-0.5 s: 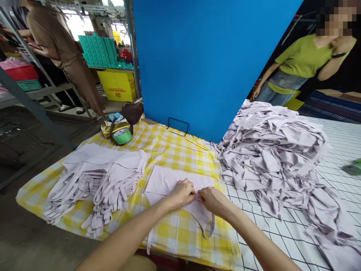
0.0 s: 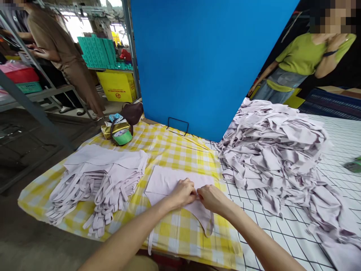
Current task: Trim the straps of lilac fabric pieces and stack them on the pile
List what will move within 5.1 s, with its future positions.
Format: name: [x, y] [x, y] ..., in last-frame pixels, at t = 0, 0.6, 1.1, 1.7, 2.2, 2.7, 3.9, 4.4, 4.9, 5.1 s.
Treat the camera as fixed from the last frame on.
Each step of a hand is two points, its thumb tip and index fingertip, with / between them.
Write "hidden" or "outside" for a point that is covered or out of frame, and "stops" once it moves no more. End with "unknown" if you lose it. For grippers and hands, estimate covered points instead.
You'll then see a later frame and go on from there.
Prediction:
lilac fabric piece with straps: [179, 185] [179, 184] [182, 187] [183, 192] [182, 192] [178, 194] [179, 192] [182, 189] [185, 189] [185, 187]
left hand: [196, 196]/[195, 198] [196, 197]/[194, 198] [194, 203]/[198, 203] [155, 199]/[163, 186] [154, 207]/[162, 193] [171, 224]/[177, 203] [168, 206]/[166, 220] [168, 194]/[168, 195] [170, 188]/[171, 189] [171, 187]/[171, 190]
right hand: [203, 195]/[201, 201] [200, 195]/[199, 201] [215, 250]/[211, 259] [163, 269]/[162, 256] outside [192, 245]/[181, 233] [172, 204]/[169, 208] [176, 199]/[173, 201] [179, 193]/[172, 191] [180, 190]/[173, 191]

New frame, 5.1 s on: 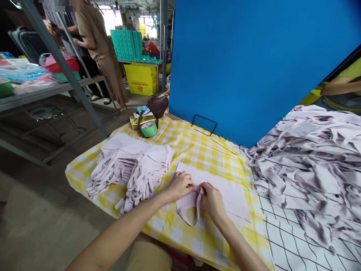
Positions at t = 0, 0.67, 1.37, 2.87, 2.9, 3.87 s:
lilac fabric piece with straps: [212, 191] [213, 192] [211, 194] [210, 195] [210, 194] [191, 189]
left hand: [196, 188]/[195, 190] [194, 188]/[193, 191] [189, 192]/[194, 192] [180, 169]/[178, 164] [181, 169]/[178, 165] [128, 156]/[126, 162]
right hand: [206, 193]/[198, 192] [201, 191]/[194, 192] [203, 212]/[199, 203] [244, 194]/[247, 198] [243, 193]/[247, 198] [257, 206]/[245, 178]

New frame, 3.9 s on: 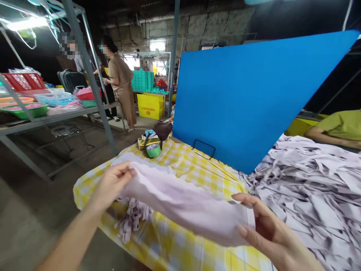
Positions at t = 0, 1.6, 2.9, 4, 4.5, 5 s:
lilac fabric piece with straps: [186, 205] [139, 169] stops
lilac fabric piece with straps: hidden [284, 214] [216, 264] outside [190, 269] [186, 265]
left hand: [138, 171]/[135, 177] [167, 188]/[170, 176] [195, 219]/[192, 230] [180, 225]/[182, 225] [180, 217]/[181, 227] [181, 215]/[182, 219]
right hand: [237, 219]/[231, 197] [287, 223]/[285, 225] [228, 215]/[224, 218] [198, 257]/[192, 238] [212, 236]/[216, 245] [194, 242]/[185, 241]

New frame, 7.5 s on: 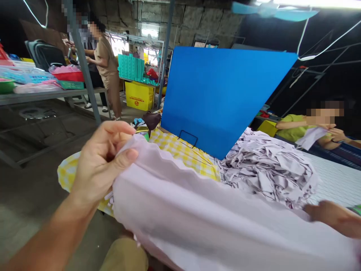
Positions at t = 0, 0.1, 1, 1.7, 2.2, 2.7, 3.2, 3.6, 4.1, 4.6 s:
lilac fabric piece with straps: [220, 222] [205, 222] [187, 193] [188, 195] [182, 191] stops
left hand: [138, 149]/[133, 131] [156, 160]/[153, 144] [164, 175]/[171, 165] [172, 200]/[176, 188] [197, 221]/[200, 206] [196, 219]/[200, 206] [205, 227]/[210, 213] [235, 246]/[231, 258] [227, 228]/[222, 247] [194, 202]/[196, 201]

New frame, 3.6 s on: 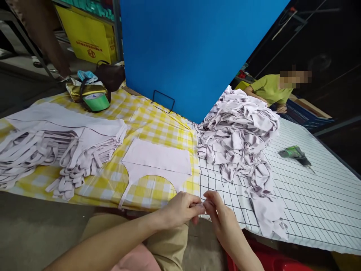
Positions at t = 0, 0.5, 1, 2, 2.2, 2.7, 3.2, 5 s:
left hand: [208, 208]/[203, 217] [201, 194]/[195, 209] [170, 171]/[172, 169] [173, 166]/[173, 167] [172, 166]/[173, 167] [172, 167]/[171, 168] [172, 168]/[172, 169] [124, 184]/[138, 177]
right hand: [207, 202]/[203, 198] [197, 195]/[190, 189] [189, 179]/[183, 178] [181, 167]/[174, 167] [180, 166]/[174, 167] [178, 166]/[172, 167] [178, 167]/[175, 166] [119, 254]/[111, 226]

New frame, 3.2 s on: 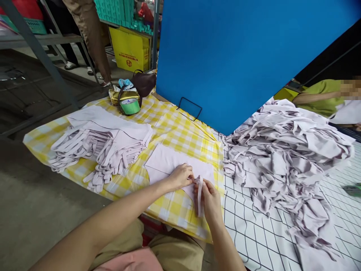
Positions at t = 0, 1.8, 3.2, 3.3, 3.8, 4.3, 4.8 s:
left hand: [192, 181]/[192, 182] [144, 189]/[158, 184] [158, 181]/[153, 186] [159, 181]/[155, 187] [160, 178]/[153, 185] [165, 171]/[166, 172] [168, 167]/[168, 169]
right hand: [201, 182]/[196, 180] outside/[131, 236] [155, 193]/[163, 180] [155, 190]/[161, 179] [162, 186]/[158, 186] [172, 169]/[170, 176] [175, 170]/[171, 174]

